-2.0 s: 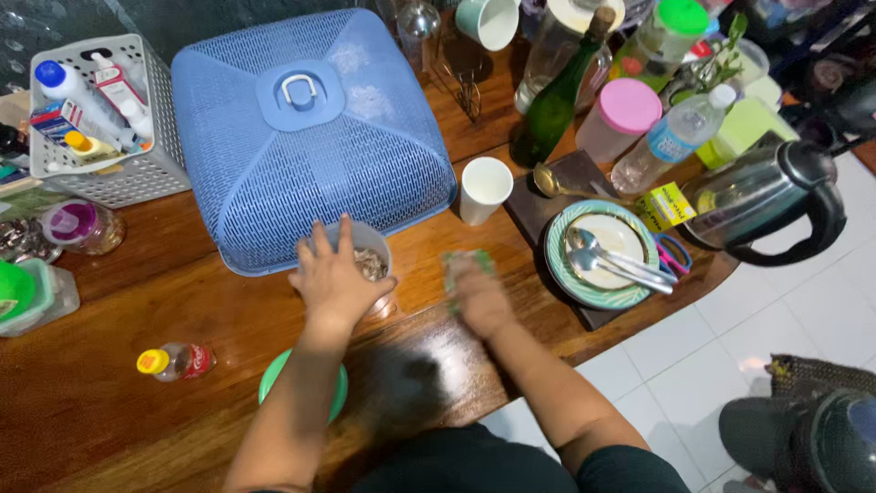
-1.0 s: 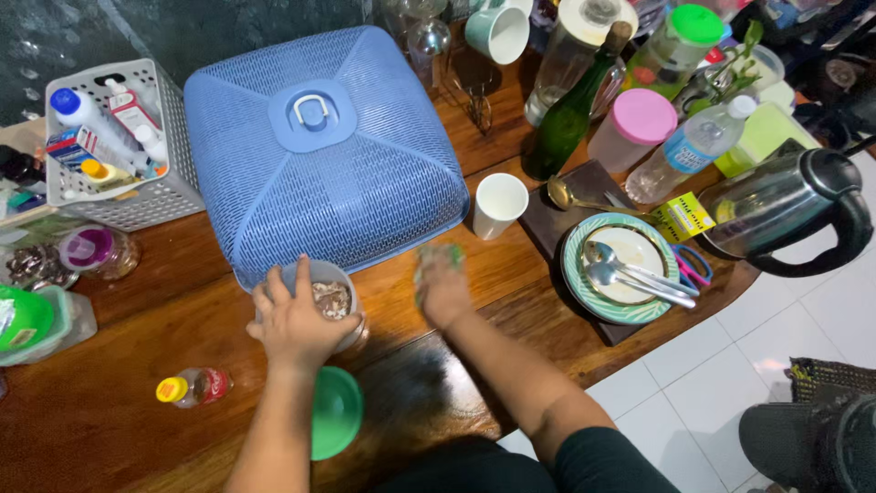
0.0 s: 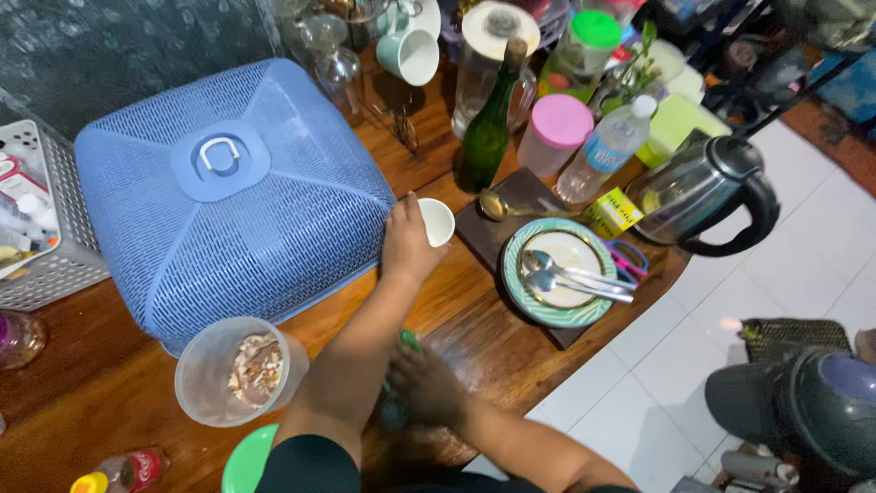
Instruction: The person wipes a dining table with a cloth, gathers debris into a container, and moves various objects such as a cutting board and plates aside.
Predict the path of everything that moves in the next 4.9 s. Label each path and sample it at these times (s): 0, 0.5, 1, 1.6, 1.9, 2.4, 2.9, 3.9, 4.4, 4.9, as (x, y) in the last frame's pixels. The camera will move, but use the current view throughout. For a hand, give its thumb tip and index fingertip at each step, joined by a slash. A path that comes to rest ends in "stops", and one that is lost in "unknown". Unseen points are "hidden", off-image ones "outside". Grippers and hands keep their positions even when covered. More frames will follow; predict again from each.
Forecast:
green and white striped cloth: (405, 356) (431, 249) (426, 196) (427, 221) (442, 296) (388, 392) (491, 334) (520, 362) stops
white paper cup: (433, 223) (353, 290) (361, 292) (358, 282) (354, 276) (352, 278) (348, 275) (356, 292) stops
stack of green-rimmed plates with silver spoons: (558, 273) (558, 273) (558, 273) (558, 273) (558, 273) (558, 273) (558, 273) (554, 267) (548, 276) (538, 280)
left hand: (449, 246)/(408, 188) (371, 308)/(327, 258) (400, 299)/(334, 255) (390, 288)/(335, 253) (387, 280)/(333, 246) (382, 277)/(328, 244) (379, 277)/(320, 239) (505, 290)/(495, 276) (496, 285)/(488, 271) (472, 275)/(477, 259)
right hand: (386, 393)/(384, 370) (413, 267)/(420, 233) (418, 215)/(414, 184) (411, 241)/(417, 209) (420, 317)/(433, 280) (379, 410)/(377, 367) (466, 342)/(476, 302) (593, 226)/(585, 236) (577, 245)/(572, 252) (579, 262)/(573, 270)

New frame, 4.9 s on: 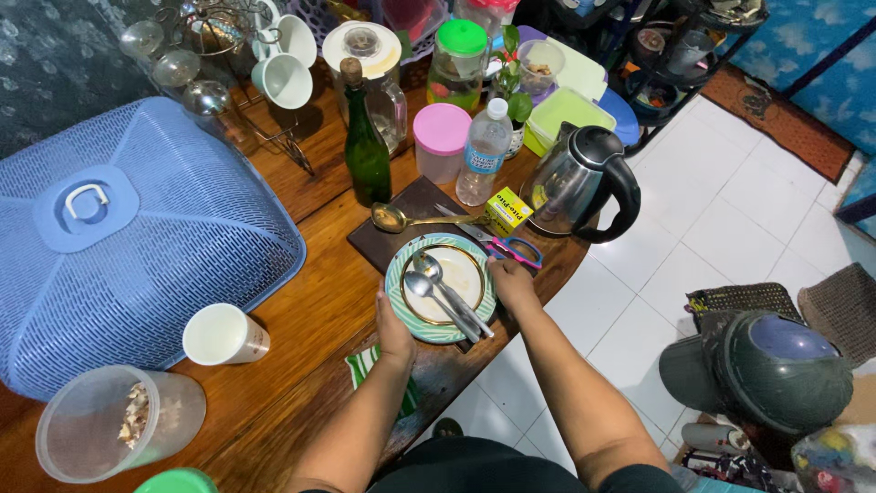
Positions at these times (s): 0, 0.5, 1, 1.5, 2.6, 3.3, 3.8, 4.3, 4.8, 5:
stack of green-rimmed plates with silver spoons: (441, 288) (443, 287) (446, 285) (446, 285) (446, 285) (446, 285) (451, 278) (454, 281) (435, 294) (408, 322)
gold serving spoon: (415, 220) (415, 220) (419, 222) (421, 198) (458, 271) (461, 272) (461, 272) (466, 274) (445, 285) (416, 312)
left hand: (379, 293)/(389, 275) (379, 302)/(404, 287) (360, 315)/(385, 300) (372, 311)/(392, 298) (372, 324)/(380, 311) (362, 329)/(372, 314) (386, 296)/(401, 283) (403, 281)/(400, 268) (378, 307)/(375, 292) (347, 344)/(346, 323)
right hand: (491, 260)/(491, 268) (474, 237)/(473, 229) (444, 223)/(441, 217) (449, 205)/(454, 201) (485, 297)/(473, 282) (488, 272)/(501, 260) (508, 264)/(507, 256) (504, 266)/(498, 249) (485, 274)/(477, 254) (457, 291)/(448, 272)

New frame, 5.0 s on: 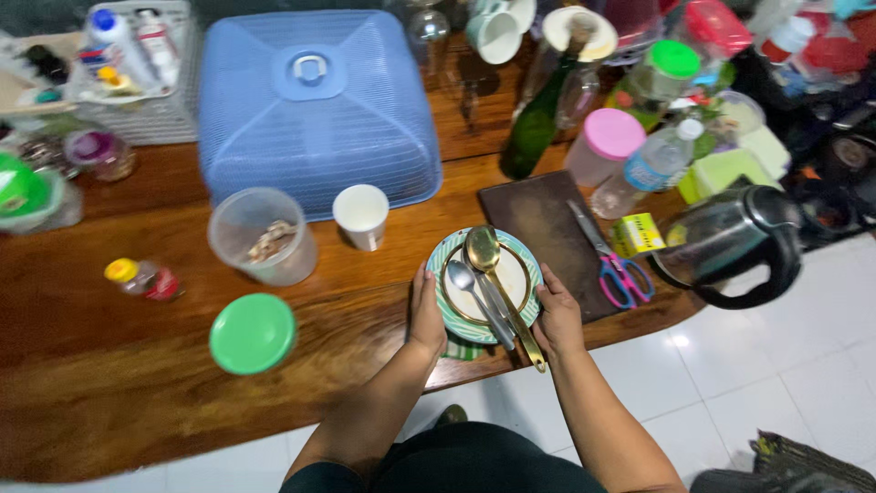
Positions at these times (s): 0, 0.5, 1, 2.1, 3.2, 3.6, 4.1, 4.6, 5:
clear plastic container with food scraps: (263, 237) (263, 237) (263, 237) (263, 237) (235, 262) (199, 261) (166, 264) (198, 236) (259, 151)
round green lid: (252, 333) (252, 333) (252, 333) (191, 329) (221, 240) (186, 235) (162, 232) (198, 201) (258, 110)
stack of green-rimmed plates with silver spoons: (485, 285) (387, 317) (360, 330) (323, 330) stops
gold serving spoon: (495, 281) (393, 310) (366, 325) (315, 315) stops
left hand: (427, 273)/(432, 257) (326, 314)/(338, 298) (313, 327)/(314, 313) (235, 361)/(181, 301) (264, 285)/(194, 230) (238, 288)/(146, 230) (210, 293)/(111, 214) (241, 265)/(131, 180) (294, 186)/(198, 91)
right hand: (539, 285)/(538, 265) (443, 302)/(441, 283) (416, 317)/(416, 297) (237, 354)/(229, 309) (208, 292)/(203, 212) (151, 295)/(198, 199) (149, 302)/(159, 202) (200, 265)/(211, 170) (268, 196)/(307, 84)

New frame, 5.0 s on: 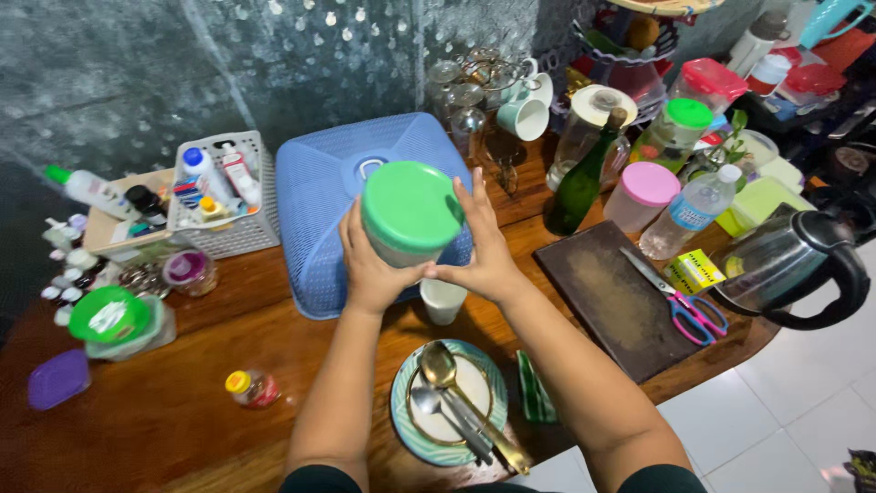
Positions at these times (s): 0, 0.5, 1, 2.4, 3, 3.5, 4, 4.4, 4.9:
clear plastic container with food scraps: (408, 240) (435, 225) (429, 231) (413, 202) (360, 169) (382, 163) (387, 168) stops
round green lid: (412, 205) (448, 189) (436, 196) (420, 169) (349, 142) (374, 130) (381, 134) stops
pink and blue scissors: (677, 299) (677, 299) (677, 299) (677, 299) (677, 299) (677, 299) (677, 299) (679, 290) (673, 280)
left hand: (435, 266)/(360, 198) (455, 231)/(400, 188) (456, 255)/(379, 188) (446, 224)/(368, 168) (395, 186)/(310, 161) (424, 198)/(335, 166) (541, 297)/(490, 213) (624, 342)/(612, 320) (637, 318)/(608, 322)
right hand: (426, 278)/(459, 178) (434, 235)/(469, 176) (477, 195)/(488, 148) (466, 189)/(478, 158) (460, 241)/(475, 203) (534, 302)/(553, 272) (632, 337)/(650, 326) (675, 314)/(699, 295) (666, 307)/(689, 286)

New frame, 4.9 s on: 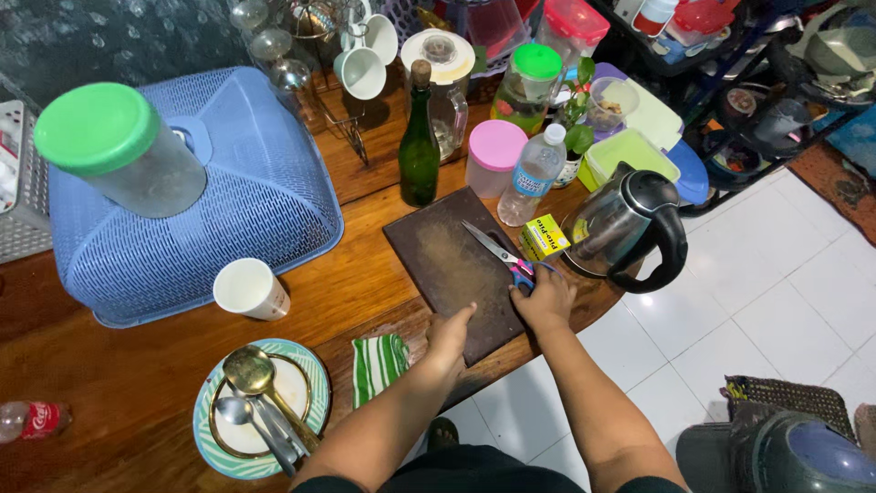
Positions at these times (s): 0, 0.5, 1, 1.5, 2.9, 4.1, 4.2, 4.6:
dark brown cutting board: (461, 274) (465, 277) (463, 277) (445, 323) outside outside outside (113, 464)
pink and blue scissors: (515, 263) (517, 267) (519, 271) (498, 288) outside outside outside outside
left hand: (471, 306)/(454, 310) (467, 302)/(459, 306) (462, 310)/(445, 289) (423, 365)/(411, 333) outside outside outside outside
right hand: (511, 290)/(536, 266) (519, 293)/(538, 270) (521, 293)/(536, 276) (517, 314)/(517, 308) outside/(213, 487) outside/(183, 470) outside/(172, 477) outside/(164, 481)

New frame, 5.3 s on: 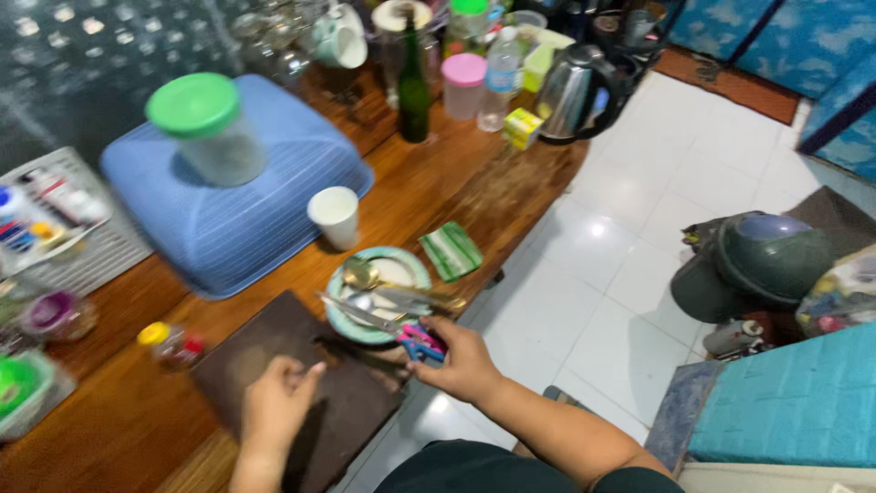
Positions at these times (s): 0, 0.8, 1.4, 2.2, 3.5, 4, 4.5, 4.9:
pink and blue scissors: (402, 333) (687, 160) (740, 45) outside outside outside hidden hidden
left hand: (321, 371)/(301, 374) (642, 193)/(635, 189) (700, 90)/(688, 82) outside outside outside (612, 55)/(591, 59) (580, 56)/(566, 64)
right hand: (413, 368)/(424, 319) (668, 199)/(689, 174) (726, 84)/(754, 57) (723, 3)/(712, 5) outside outside (590, 35)/(580, 25) (564, 49)/(535, 20)

